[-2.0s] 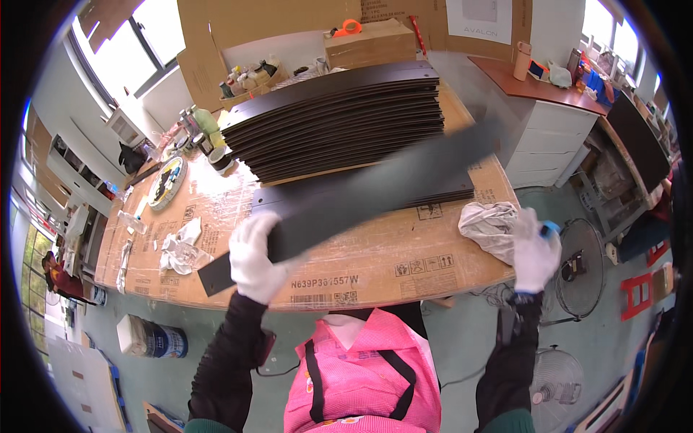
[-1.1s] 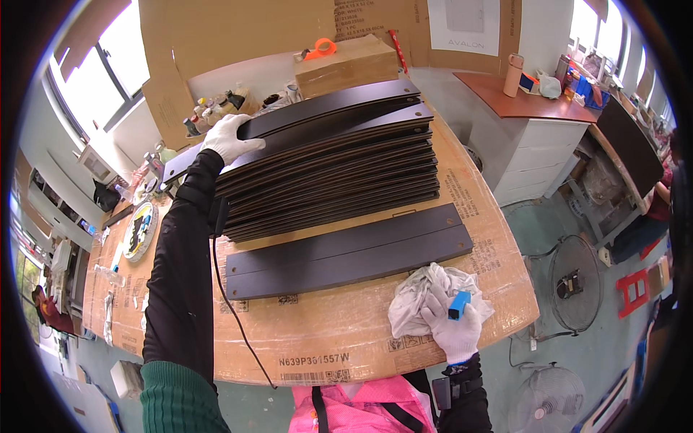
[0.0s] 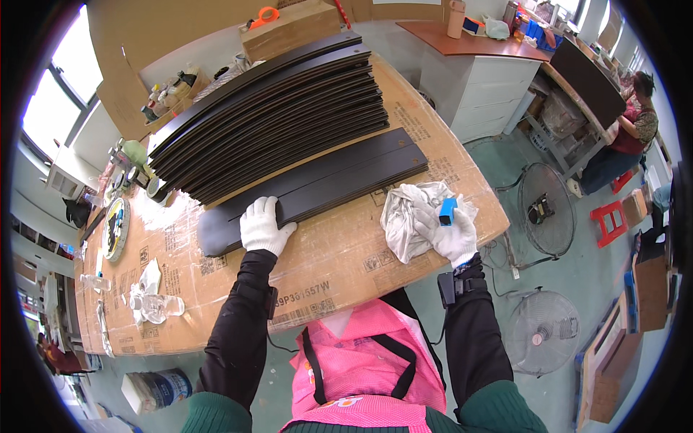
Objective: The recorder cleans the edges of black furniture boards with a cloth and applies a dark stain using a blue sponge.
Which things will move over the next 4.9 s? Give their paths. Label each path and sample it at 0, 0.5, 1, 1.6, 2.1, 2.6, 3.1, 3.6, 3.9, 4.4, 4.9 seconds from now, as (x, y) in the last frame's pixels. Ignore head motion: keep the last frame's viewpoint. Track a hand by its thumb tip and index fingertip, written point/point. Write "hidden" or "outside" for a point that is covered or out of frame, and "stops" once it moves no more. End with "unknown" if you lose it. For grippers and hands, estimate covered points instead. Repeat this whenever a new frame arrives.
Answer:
long black board: (319, 194) (323, 203) (321, 243) (322, 282) (333, 289) (364, 272) (376, 274) (361, 279) (367, 274) (373, 273) (373, 273)
blue sponge: (447, 211) (419, 232) (464, 239) (367, 236) (314, 236) stops
crumpled off-white cloth: (414, 216) (427, 207) (450, 188) (450, 188) (458, 190) (374, 272) (456, 219) (342, 279) (414, 253) (411, 259) (324, 291)
left hand: (292, 227)/(274, 200) (305, 240)/(277, 223) (289, 301)/(264, 284) (297, 315)/(276, 291) (306, 319)/(286, 294) (349, 307)/(325, 273) (286, 331)/(273, 303) (271, 337)/(258, 309) (276, 334)/(261, 306) (256, 341)/(239, 303) (260, 342)/(239, 302)
right hand: (459, 210)/(431, 201) (423, 229)/(411, 222) (470, 235)/(452, 227) (373, 225)/(373, 226) (427, 195)/(444, 174) (358, 270)/(363, 251) (449, 218)/(452, 212) (337, 286)/(333, 264) (403, 245)/(409, 238) (412, 252)/(415, 237) (332, 293)/(327, 279)

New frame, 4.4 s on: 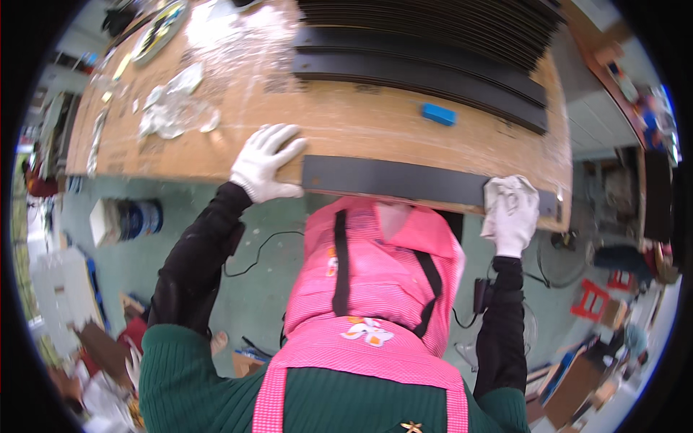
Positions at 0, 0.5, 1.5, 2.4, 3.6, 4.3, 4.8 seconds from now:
long black board: (433, 184) (433, 184) (433, 184) (385, 185) (386, 158) (395, 169) (388, 173)
crumpled off-white cloth: (505, 199) (430, 176) (415, 179) (455, 195) (546, 215) (418, 160) (469, 175)
left hand: (294, 192)/(302, 139) (300, 195)/(305, 137) (280, 181)/(282, 139) (350, 200)/(357, 161) (361, 160)/(365, 136) (357, 153)/(365, 127) (350, 154)/(364, 123)
right hand: (504, 194)/(515, 183) (426, 182)/(429, 165) (402, 188)/(407, 176) (437, 204)/(446, 185) (551, 201)/(553, 205) (412, 153)/(416, 143) (459, 171)/(471, 152)

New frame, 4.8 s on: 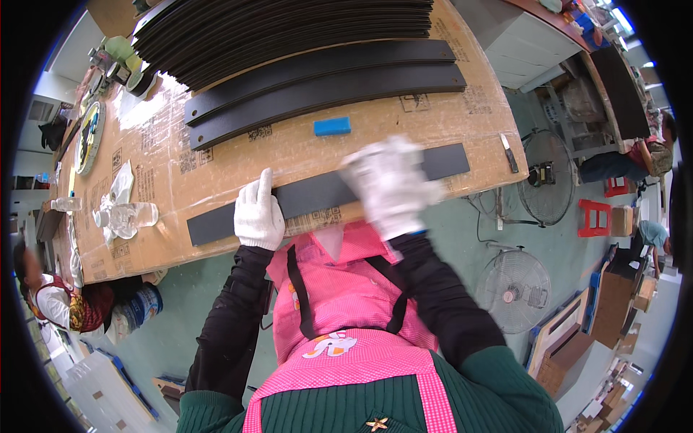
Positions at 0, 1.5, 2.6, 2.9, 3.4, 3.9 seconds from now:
crumpled off-white cloth: (384, 171) (277, 196) (285, 191) (211, 217) (241, 213) (477, 169)
left hand: (269, 199)/(266, 169) (211, 245)/(191, 207) (209, 251)/(193, 214) (209, 241)/(191, 207) (208, 244)/(193, 208) (196, 247)/(187, 213)
right hand: (378, 168)/(383, 145) (264, 213)/(257, 203) (274, 203)/(276, 191) (199, 239)/(196, 224) (227, 229)/(226, 212) (479, 159)/(485, 151)

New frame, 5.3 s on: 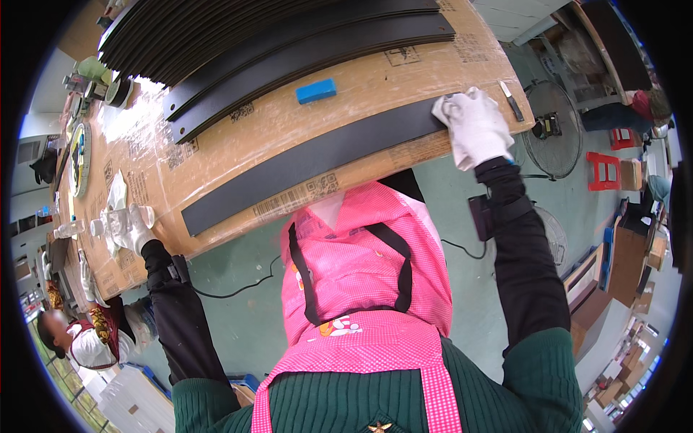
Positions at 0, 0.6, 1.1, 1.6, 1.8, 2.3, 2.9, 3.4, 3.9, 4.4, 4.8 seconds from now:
crumpled off-white cloth: (459, 114) (470, 98) (466, 96) (468, 96) (463, 97) (418, 121) (438, 110) (440, 96) (424, 89) (455, 85) (433, 104)
clear plastic bottle with white cap: (123, 221) (236, 154) (398, 132) (368, 147) (342, 138) (211, 145) (235, 155) (221, 170) (220, 167) (226, 163) (236, 152)
left hand: (133, 203)/(116, 210) (255, 186)/(233, 144) (365, 161)/(369, 117) (346, 177)/(340, 126) (341, 173)/(313, 118) (249, 141)/(207, 129) (280, 157)/(266, 141) (263, 169)/(249, 153) (262, 168)/(242, 149) (266, 163)/(245, 146) (280, 155)/(259, 136)
right hand: (452, 124)/(453, 115) (466, 88)/(471, 78) (463, 93)/(471, 75) (463, 89)/(472, 74) (455, 90)/(463, 79) (410, 120)/(416, 104) (426, 114)/(426, 104) (430, 97)/(435, 90) (420, 95)/(423, 86) (441, 85)/(439, 76) (422, 100)/(421, 90)

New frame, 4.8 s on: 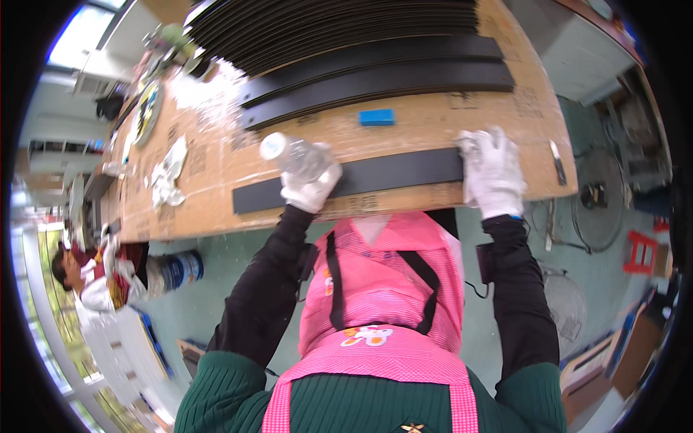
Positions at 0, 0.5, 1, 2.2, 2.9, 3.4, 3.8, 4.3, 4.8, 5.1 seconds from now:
crumpled off-white cloth: (482, 154) (335, 177) (263, 196) (259, 197) (260, 197) (269, 194) (250, 197) stops
clear plastic bottle with white cap: (297, 157) (203, 210) (210, 235) (180, 187) stops
left hand: (335, 170)/(320, 148) (237, 213)/(215, 199) (219, 243)/(208, 225) (214, 183)/(195, 175) (214, 186)/(192, 177) (232, 223)/(211, 213) (244, 215)/(232, 185) stops
right hand: (472, 148)/(473, 138) (321, 184)/(317, 171) (251, 207)/(251, 196) (254, 208)/(249, 203) (259, 218)/(253, 214) (271, 210)/(263, 201) (253, 216)/(239, 210) (259, 218)/(243, 211) stops

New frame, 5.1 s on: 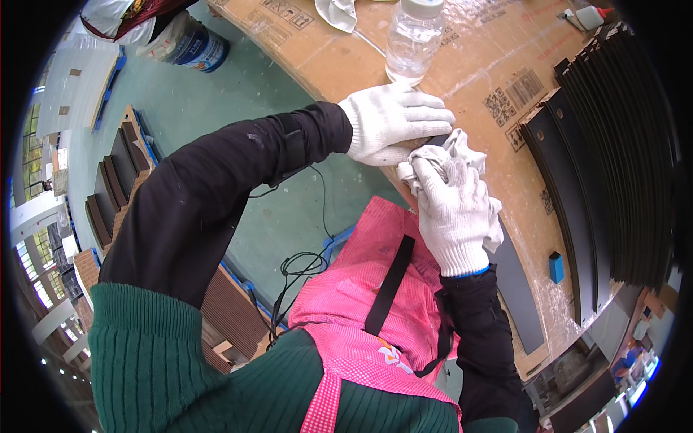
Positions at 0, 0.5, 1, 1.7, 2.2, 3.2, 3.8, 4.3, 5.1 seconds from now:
crumpled off-white cloth: (448, 167) (453, 177) (473, 206) (456, 184) (449, 168) (452, 173) (450, 171) (475, 210) (524, 321)
left hand: (411, 149)/(447, 126) (410, 151)/(445, 126) (400, 155)/(446, 125) (404, 150)/(445, 125) (403, 150)/(447, 126) (408, 153)/(447, 129) (406, 151)/(447, 124) (397, 156)/(442, 126) (369, 135)/(420, 114)
right hand: (424, 190)/(420, 161) (428, 200)/(425, 170) (450, 229)/(449, 200) (429, 205)/(425, 172) (423, 196)/(421, 164) (425, 200)/(422, 165) (425, 194)/(423, 161) (452, 231)/(462, 194) (525, 316)/(539, 312)

